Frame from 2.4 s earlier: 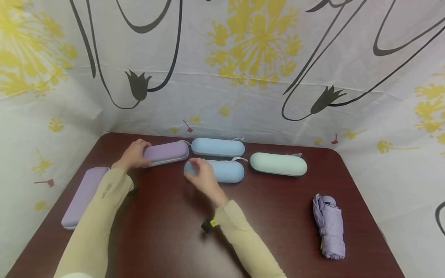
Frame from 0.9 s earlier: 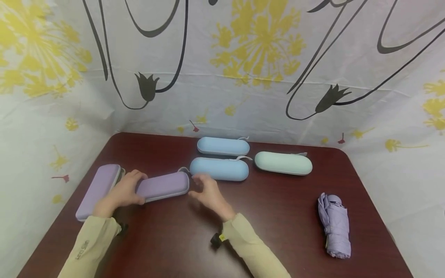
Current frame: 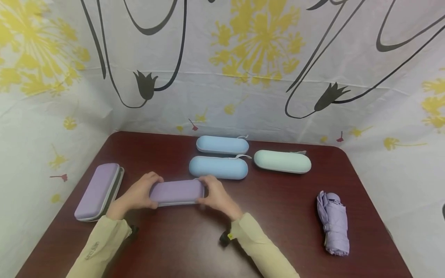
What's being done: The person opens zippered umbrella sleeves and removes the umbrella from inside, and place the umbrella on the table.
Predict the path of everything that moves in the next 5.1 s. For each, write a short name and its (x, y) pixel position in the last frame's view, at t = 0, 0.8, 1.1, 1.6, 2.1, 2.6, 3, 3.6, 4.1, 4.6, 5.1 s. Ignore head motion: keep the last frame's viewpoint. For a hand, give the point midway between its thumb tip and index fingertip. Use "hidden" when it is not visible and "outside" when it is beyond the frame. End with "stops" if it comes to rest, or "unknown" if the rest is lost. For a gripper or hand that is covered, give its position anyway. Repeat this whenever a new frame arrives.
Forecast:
purple zippered umbrella case: (177, 192) (207, 194) (212, 194) stops
left hand: (164, 194) (194, 193) (199, 193) (196, 193) (191, 193) (193, 194) stops
right hand: (202, 189) (231, 194) (236, 196) (241, 186) (237, 185) (236, 188) (237, 188) (238, 187) (244, 192) (245, 195) (247, 200)

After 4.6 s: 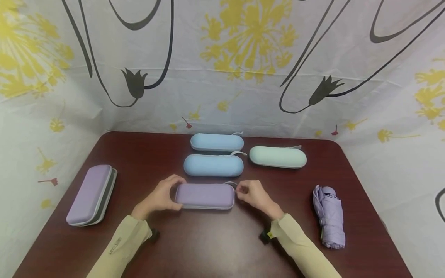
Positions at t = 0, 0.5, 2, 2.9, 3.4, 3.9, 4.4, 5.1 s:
purple zippered umbrella case: (204, 196) (206, 197) (205, 202) (206, 207) (205, 208) (207, 208) (207, 209) (205, 211)
left hand: (188, 195) (189, 196) (191, 213) (194, 224) (199, 229) (196, 201) (221, 184) (217, 185)
right hand: (241, 193) (243, 197) (232, 209) (229, 213) (223, 220) (226, 219) stops

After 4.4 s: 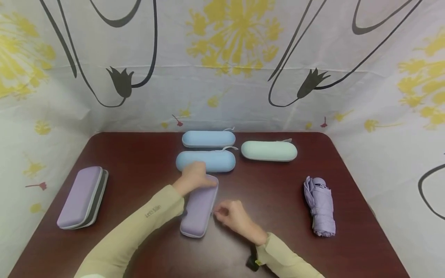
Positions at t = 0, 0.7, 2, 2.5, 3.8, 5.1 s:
left hand: (213, 181) (210, 182) (194, 183) (189, 190) (184, 203) (185, 204)
right hand: (220, 214) (220, 213) (223, 217) (225, 214) (236, 215) (226, 225)

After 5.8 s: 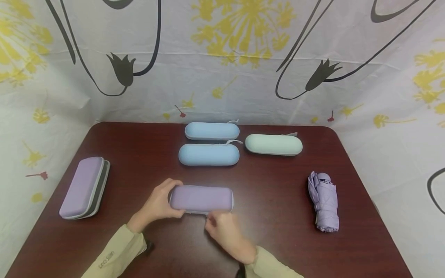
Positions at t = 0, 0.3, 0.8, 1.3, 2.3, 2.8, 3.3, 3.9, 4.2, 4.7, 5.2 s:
purple zippered umbrella case: (202, 199) (201, 199) (201, 200) (201, 200) (209, 208) (208, 207) (208, 207) (208, 206) (206, 206) (202, 206) (200, 206)
left hand: (188, 199) (188, 199) (187, 198) (185, 196) (210, 179) (208, 178) (202, 196) (212, 201) (207, 199) (196, 204) (193, 205)
right hand: (213, 221) (203, 221) (201, 217) (224, 200) (224, 227) (229, 214) (228, 202) (227, 200) (224, 199) (215, 196) (211, 198)

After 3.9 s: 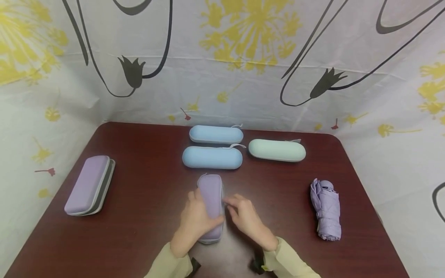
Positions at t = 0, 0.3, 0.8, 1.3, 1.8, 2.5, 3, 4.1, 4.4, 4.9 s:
purple zippered umbrella case: (210, 208) (208, 208) (204, 208) (202, 208) (201, 207) (200, 206) (187, 202) (125, 165) stops
folded purple umbrella: hidden (218, 212) (211, 210) (211, 210) (211, 207) (214, 206) (252, 201) (306, 203) (304, 203) (301, 202)
left hand: (214, 203) (209, 201) (198, 206) (195, 207) (195, 208) (197, 208) (176, 203) (127, 168) (126, 169) (142, 157)
right hand: (229, 203) (226, 202) (217, 198) (213, 200) (209, 198) (214, 192) (254, 188) (309, 191) (307, 191) (298, 183)

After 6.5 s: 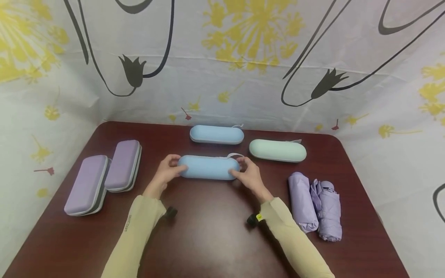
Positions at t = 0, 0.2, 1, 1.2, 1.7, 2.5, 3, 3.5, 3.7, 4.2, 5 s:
left hand: (187, 162) (186, 166) (197, 171) (199, 170) (200, 171) (200, 169) (200, 170) (192, 172) (191, 173) (193, 177) (197, 183)
right hand: (238, 166) (237, 170) (234, 163) (235, 163) (238, 163) (247, 175) (243, 181) (242, 177) (242, 177) (227, 182) (211, 191)

